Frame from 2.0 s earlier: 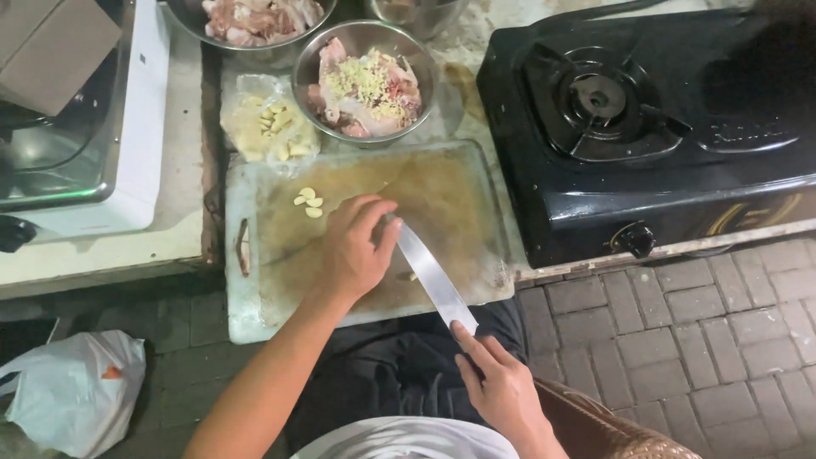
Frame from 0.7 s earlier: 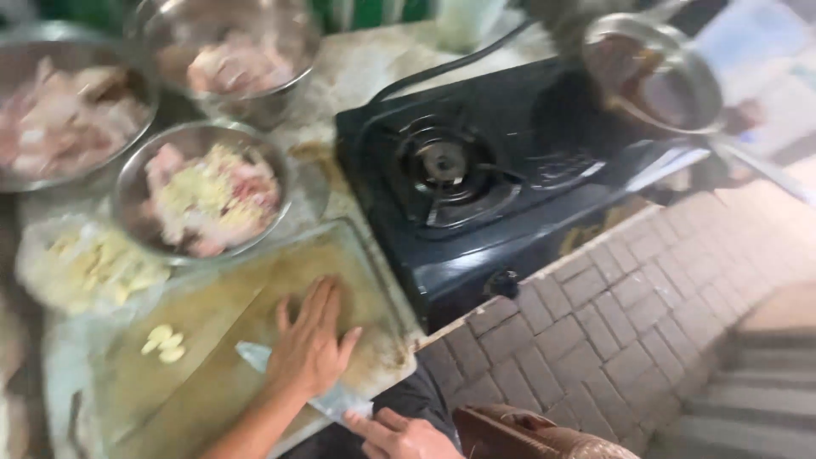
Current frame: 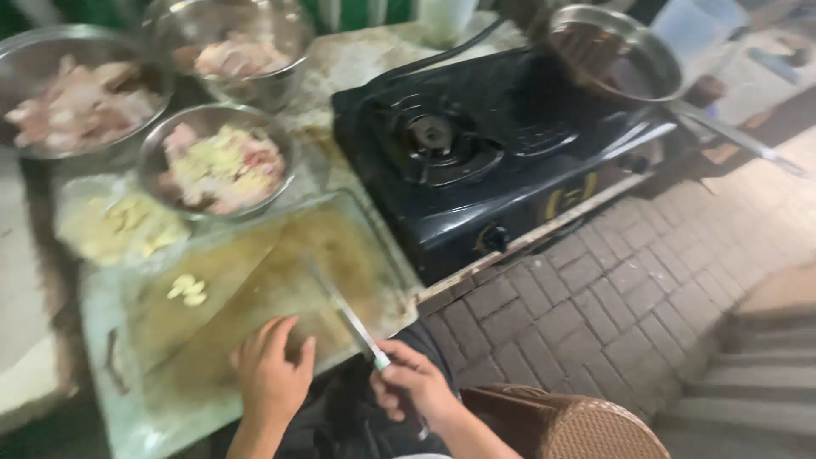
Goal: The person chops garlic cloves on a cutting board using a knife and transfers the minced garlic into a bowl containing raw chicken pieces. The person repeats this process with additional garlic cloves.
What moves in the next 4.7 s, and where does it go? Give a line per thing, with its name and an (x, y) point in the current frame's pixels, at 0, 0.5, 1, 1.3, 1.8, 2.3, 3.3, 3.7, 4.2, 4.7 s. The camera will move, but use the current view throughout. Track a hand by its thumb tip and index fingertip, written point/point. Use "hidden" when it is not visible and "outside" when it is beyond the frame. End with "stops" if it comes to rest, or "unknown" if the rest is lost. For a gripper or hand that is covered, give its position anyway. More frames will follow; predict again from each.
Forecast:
kitchen knife: (360, 331) (350, 334) (371, 365) (429, 359) (399, 341) (357, 336) (338, 349) (342, 359) (343, 346) (341, 344)
peeled garlic clove: (195, 300) (195, 300) (195, 300) (195, 300) (192, 299) (312, 340) hidden hidden (317, 331) (303, 298)
left hand: (308, 338)/(295, 321) (328, 308)/(324, 304) (310, 285)/(312, 287) (313, 287)/(311, 288) (202, 304)/(194, 299) (318, 342)/(309, 342) (357, 282)/(351, 250) (270, 305)/(268, 284) (323, 342)/(307, 330) (310, 305)/(300, 298)
right hand: (384, 374)/(374, 349) (386, 367)/(367, 347) (406, 396)/(386, 376) (465, 405)/(441, 374) (437, 393)/(418, 364) (391, 401)/(379, 366) (369, 388)/(348, 361) (369, 395)/(349, 367) (382, 377)/(363, 355) (380, 374)/(362, 359)

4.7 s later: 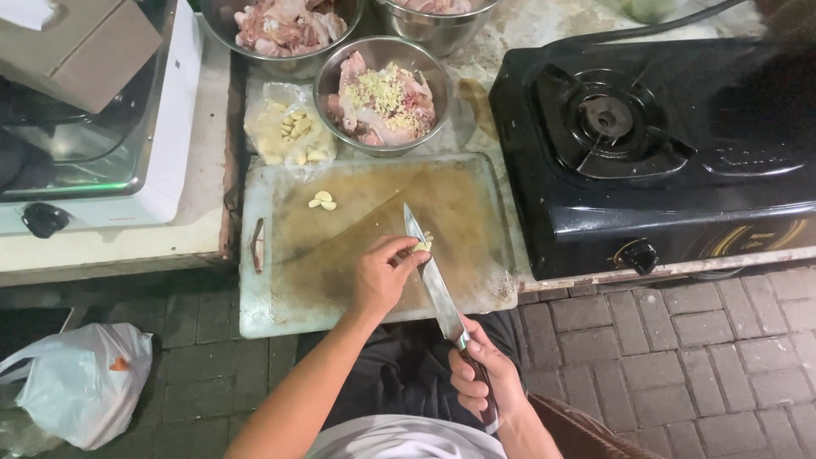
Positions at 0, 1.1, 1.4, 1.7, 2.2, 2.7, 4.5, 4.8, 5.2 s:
kitchen knife: (441, 301) (511, 328) (512, 326) (507, 324) (511, 328) (453, 308) hidden (424, 293) (444, 293)
peeled garlic clove: (422, 246) (434, 234) stops
peeled garlic clove: (323, 196) (323, 196) (323, 196) (323, 196) (322, 191) (413, 282) (396, 293) (396, 293) (400, 284)
left hand: (426, 254)/(418, 244) (433, 236)/(432, 236) (431, 236)/(426, 243) (408, 228)/(411, 225) (320, 193)/(329, 193) (404, 282)/(408, 292) (382, 288)/(378, 276) (397, 304)/(386, 282) (394, 293)/(396, 283)
right hand: (470, 344)/(456, 323) (532, 388)/(524, 349) (531, 386)/(522, 346) (528, 393)/(519, 348) (522, 389)/(517, 351) (469, 379)/(465, 342) unknown

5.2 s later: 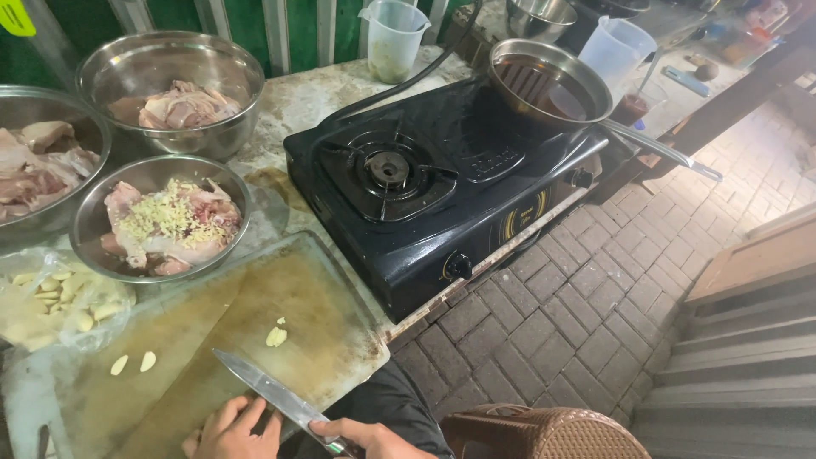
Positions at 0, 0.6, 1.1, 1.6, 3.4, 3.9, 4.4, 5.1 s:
kitchen knife: (307, 387) (332, 372) (352, 378) (341, 384) hidden hidden hidden (330, 377)
peeled garlic clove: (267, 398) (266, 384) (264, 330) hidden hidden hidden hidden hidden
left hand: (266, 409)/(265, 397) (265, 381)/(260, 383) (259, 334)/(259, 332) (282, 346)/(271, 335) (289, 368)/(286, 367) (288, 368)/(288, 367) (290, 373)/(290, 368) (278, 372)/(283, 371)

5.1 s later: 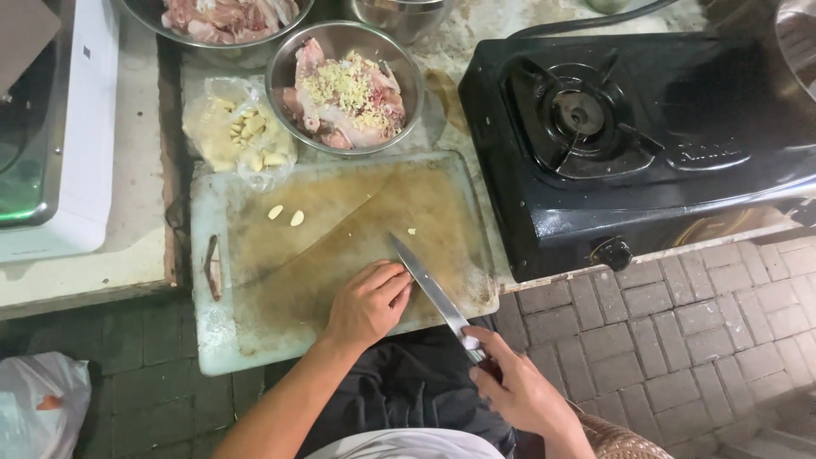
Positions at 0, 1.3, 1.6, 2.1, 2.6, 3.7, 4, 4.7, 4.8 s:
kitchen knife: (441, 303) (413, 262) (409, 259) (403, 249) (406, 256) (401, 249) stops
right hand: (478, 370)/(465, 331) (443, 318)/(430, 275) (440, 325)/(429, 277) (431, 313)/(424, 270) (437, 322)/(429, 275) (426, 315)/(420, 271) (438, 312)/(423, 267) stops

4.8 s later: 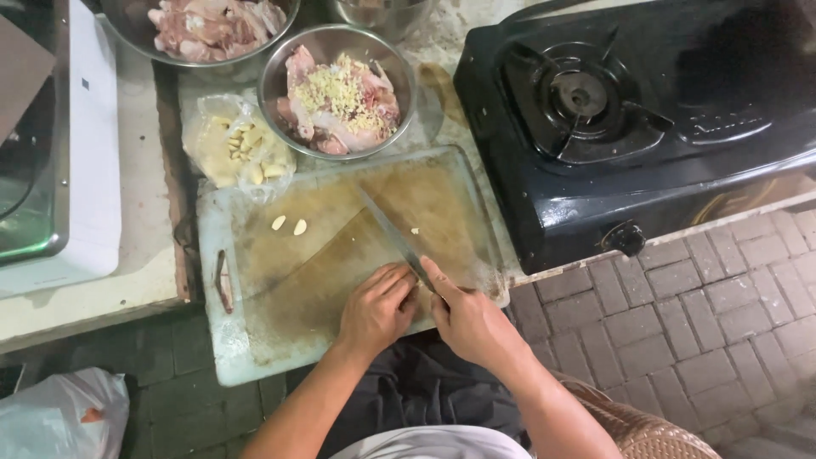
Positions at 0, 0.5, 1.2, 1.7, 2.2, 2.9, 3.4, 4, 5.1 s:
peeled garlic clove: (418, 279) (418, 281) (418, 282) (418, 282) (418, 281) (412, 258) (416, 280) (414, 265) (413, 278)
right hand: (441, 301)/(425, 259) (447, 318)/(430, 271) (439, 317)/(430, 269) (444, 311)/(427, 266) (447, 318)/(431, 271) (434, 312)/(422, 267) (439, 307)/(420, 262) (438, 322)/(426, 273) (441, 311)/(421, 263)

